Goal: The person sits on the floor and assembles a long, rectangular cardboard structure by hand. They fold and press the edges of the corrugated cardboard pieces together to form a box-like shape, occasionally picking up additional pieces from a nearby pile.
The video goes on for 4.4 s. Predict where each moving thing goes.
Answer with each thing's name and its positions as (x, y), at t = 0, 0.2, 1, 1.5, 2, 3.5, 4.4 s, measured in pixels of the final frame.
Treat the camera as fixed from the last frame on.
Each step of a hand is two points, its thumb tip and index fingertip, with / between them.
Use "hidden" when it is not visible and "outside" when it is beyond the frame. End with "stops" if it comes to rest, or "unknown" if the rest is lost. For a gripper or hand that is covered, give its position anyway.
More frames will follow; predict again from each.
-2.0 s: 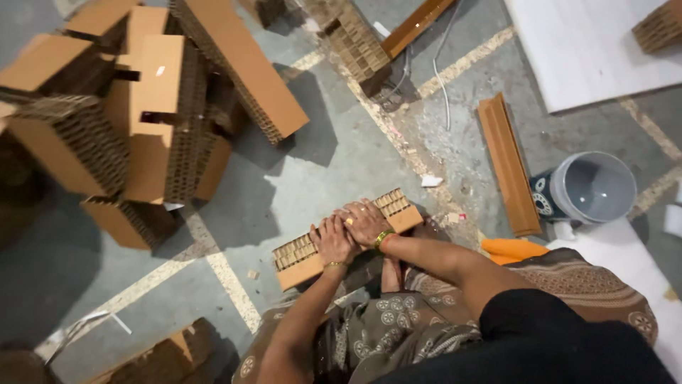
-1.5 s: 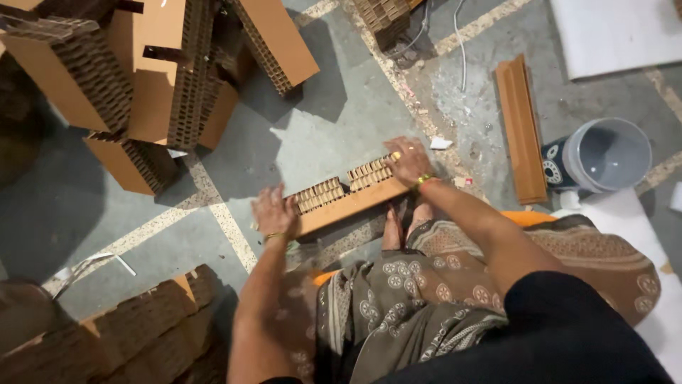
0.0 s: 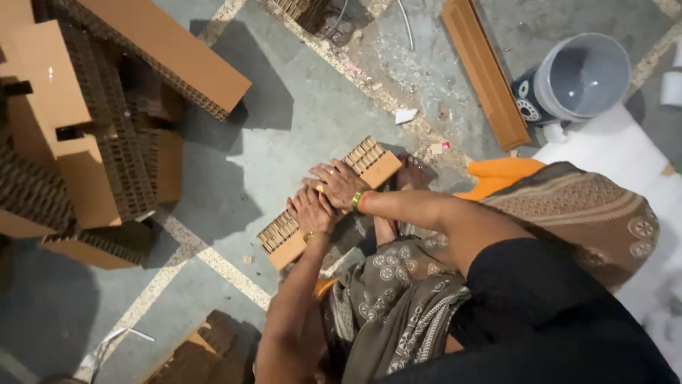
left hand: (323, 195)/(312, 186) (322, 195)/(311, 184) (274, 221)/(267, 212) (257, 227)/(268, 238) (235, 238)/(253, 243) (316, 177)/(314, 179) (269, 221)/(262, 217)
right hand: (323, 195)/(306, 178) (320, 197)/(309, 180) (353, 154)/(348, 134) (384, 152)/(391, 152) (385, 128)/(383, 140) (317, 183)/(317, 177) (349, 167)/(342, 150)

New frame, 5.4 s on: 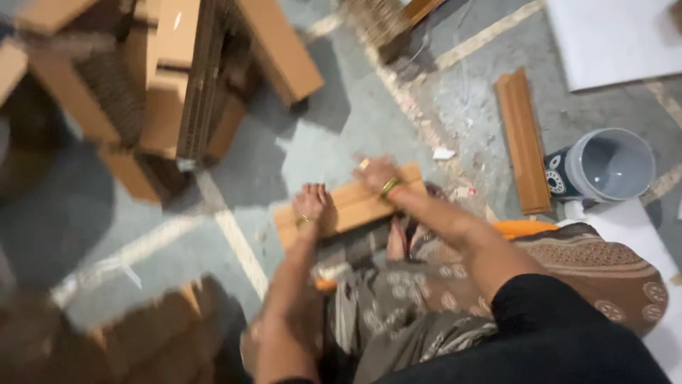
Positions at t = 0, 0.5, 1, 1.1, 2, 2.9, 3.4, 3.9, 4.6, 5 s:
left hand: (322, 187)/(319, 186) (343, 176)/(339, 168) (298, 184)/(295, 185) (286, 190)/(284, 190) (308, 186)/(306, 188) (330, 177)/(328, 178) (280, 203)/(282, 205) (283, 197)/(279, 196) (349, 191)/(342, 179) (349, 193)/(340, 174)
right hand: (355, 173)/(353, 160) (346, 176)/(343, 163) (384, 155)/(388, 144) (390, 154)/(392, 144) (374, 167)/(371, 163) (353, 173)/(354, 167) (392, 170)/(394, 162) (389, 167)/(390, 155) (353, 193)/(348, 174) (360, 191)/(354, 173)

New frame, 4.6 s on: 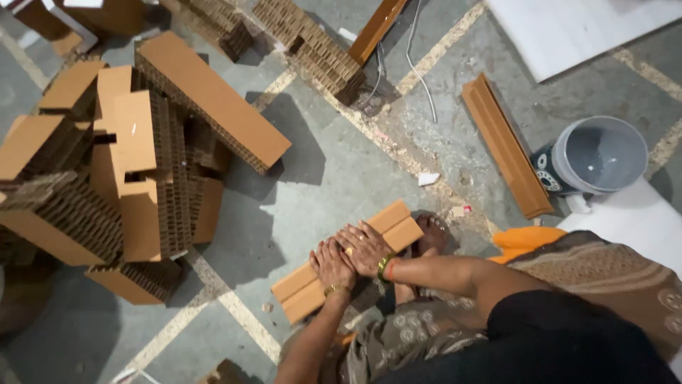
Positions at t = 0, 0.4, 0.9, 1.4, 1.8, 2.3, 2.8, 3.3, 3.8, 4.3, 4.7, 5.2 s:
left hand: (343, 249)/(334, 237) (343, 251)/(331, 233) (301, 280)/(285, 266) (313, 276)/(292, 260) (360, 283)/(346, 245) (358, 280)/(347, 242) (318, 302)/(306, 260) (321, 302)/(309, 259) (368, 271)/(342, 234) (361, 263)/(341, 230) (307, 287)/(297, 257) (303, 288)/(295, 258)
right hand: (346, 254)/(337, 234) (353, 247)/(344, 230) (381, 226)/(374, 209) (372, 229)/(369, 208) (370, 275)/(346, 235) (371, 269)/(346, 233) (399, 251)/(368, 221) (405, 248)/(372, 219) (371, 270)/(347, 226) (368, 265)/(346, 224) (409, 249)/(378, 214) (411, 240)/(374, 209)

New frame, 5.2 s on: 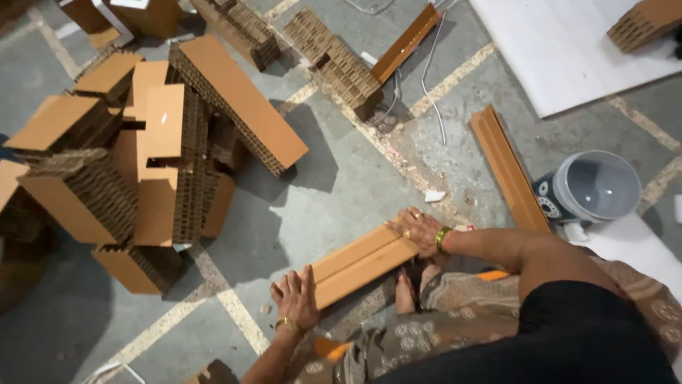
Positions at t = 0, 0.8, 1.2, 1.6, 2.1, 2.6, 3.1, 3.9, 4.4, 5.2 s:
left hand: (310, 295)/(305, 264) (359, 272)/(347, 241) (366, 279)/(350, 240) (307, 297)/(301, 263) (308, 302)/(300, 265) (305, 305)/(285, 271) (295, 297)/(277, 283) (295, 278)/(296, 278) (315, 257)/(312, 262) (343, 236)/(338, 243)
right hand: (419, 254)/(385, 221) (378, 269)/(355, 237) (381, 270)/(356, 237) (423, 256)/(386, 220) (417, 249)/(385, 221) (416, 255)/(407, 210) (409, 221)/(411, 214) (378, 215)/(377, 204) (356, 231)/(368, 234) (348, 238)/(358, 240)

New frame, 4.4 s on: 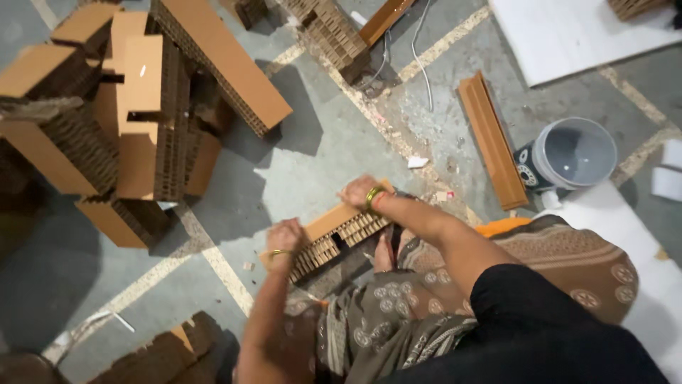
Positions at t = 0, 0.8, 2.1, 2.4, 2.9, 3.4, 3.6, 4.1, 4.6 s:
long honeycomb cardboard block with brown edge covers: (332, 231) (333, 227) (332, 229) (333, 226) (334, 227) (340, 234) (334, 229) (341, 230) (324, 218)
left hand: (297, 219)/(295, 225) (324, 199)/(320, 206) (316, 210)/(314, 216) (323, 206)/(323, 211) (321, 204)/(320, 211) (291, 200)/(296, 212) (279, 223)/(287, 236) (290, 219)/(291, 231) unknown
right hand: (338, 194)/(350, 197) (329, 200)/(340, 202) (328, 204)/(337, 205) (328, 204)/(326, 196) (330, 198)/(334, 197) (367, 184)/(366, 182) (367, 176)/(368, 172) (370, 175)/(381, 176) (391, 167)/(394, 177)

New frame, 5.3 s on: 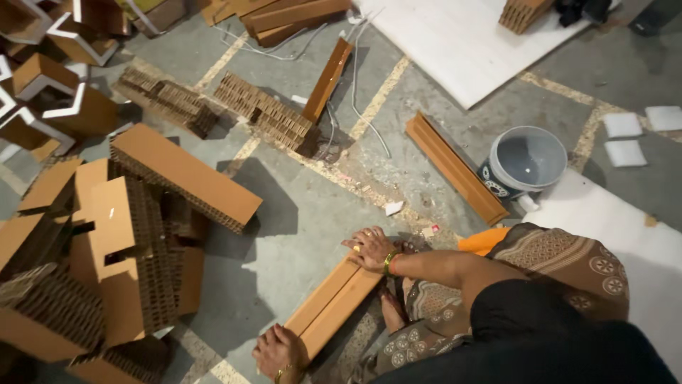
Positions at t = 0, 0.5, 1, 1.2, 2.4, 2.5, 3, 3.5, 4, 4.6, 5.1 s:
long honeycomb cardboard block with brown edge covers: (327, 305) (327, 308) (330, 302) (330, 302) (329, 298) (330, 300) (339, 296) (337, 295) (336, 301) (327, 306) (333, 303)
left hand: (276, 324)/(272, 324) (307, 307)/(298, 301) (324, 289)/(315, 283) (322, 290)/(314, 282) (264, 332)/(258, 329) (251, 335)/(248, 331) (272, 321)/(268, 315) (274, 323)/(266, 328) (318, 271)/(314, 267) (260, 330)/(256, 329) (311, 282)/(303, 275)
right hand: (349, 259)/(344, 242) (337, 278)/(334, 266) (323, 291)/(321, 278) (324, 293)/(320, 280) (357, 245)/(352, 238) (356, 238)/(352, 230) (349, 231)/(345, 222) (352, 232)/(351, 228) (313, 269)/(308, 255) (339, 242)/(337, 229) (316, 283)/(312, 269)

